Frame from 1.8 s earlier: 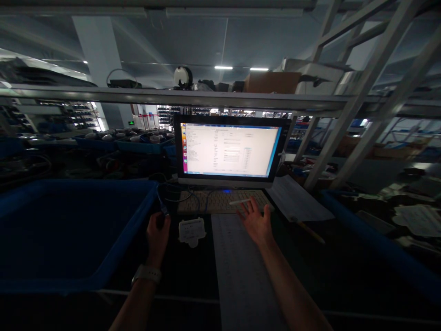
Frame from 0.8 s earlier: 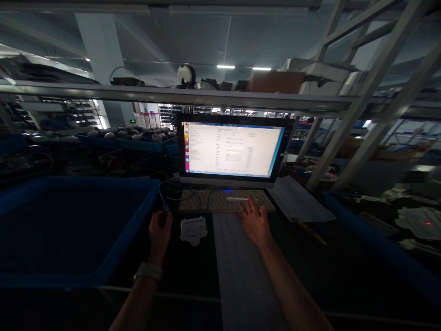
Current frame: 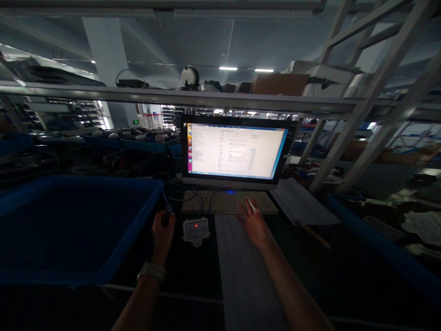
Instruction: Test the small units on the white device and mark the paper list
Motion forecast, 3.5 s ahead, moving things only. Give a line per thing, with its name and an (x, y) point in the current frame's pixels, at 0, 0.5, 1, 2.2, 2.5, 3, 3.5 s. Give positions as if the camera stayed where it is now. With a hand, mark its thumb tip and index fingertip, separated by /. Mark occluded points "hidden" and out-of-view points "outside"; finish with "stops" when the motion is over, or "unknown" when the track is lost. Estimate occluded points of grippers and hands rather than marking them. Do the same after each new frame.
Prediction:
white marker pen: (252, 205) (255, 214) (242, 216) (245, 222) (271, 223) (283, 235) (284, 238)
left hand: (173, 215)/(169, 213) (173, 214)/(169, 213) (174, 214)/(170, 212) (172, 214)/(162, 206) (174, 215)/(165, 206) (197, 228)/(182, 209) (202, 240)/(186, 219)
right hand: (256, 208)/(251, 199) (243, 210)/(241, 210) (228, 220)/(228, 224) (236, 212)/(234, 210) (264, 220)/(265, 217) (289, 243)/(287, 233) (283, 244)/(279, 233)

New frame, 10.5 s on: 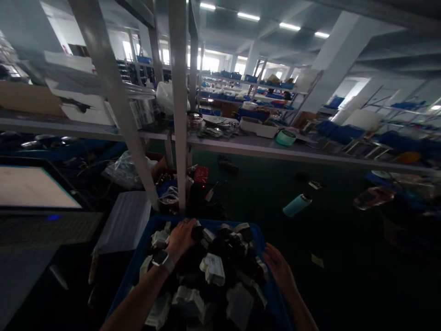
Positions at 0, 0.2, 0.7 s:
left hand: (194, 241)/(196, 222) (201, 242)/(205, 222) (224, 292)/(237, 268)
right hand: (264, 252)/(264, 245) (287, 272)/(283, 261) (262, 306)/(268, 277)

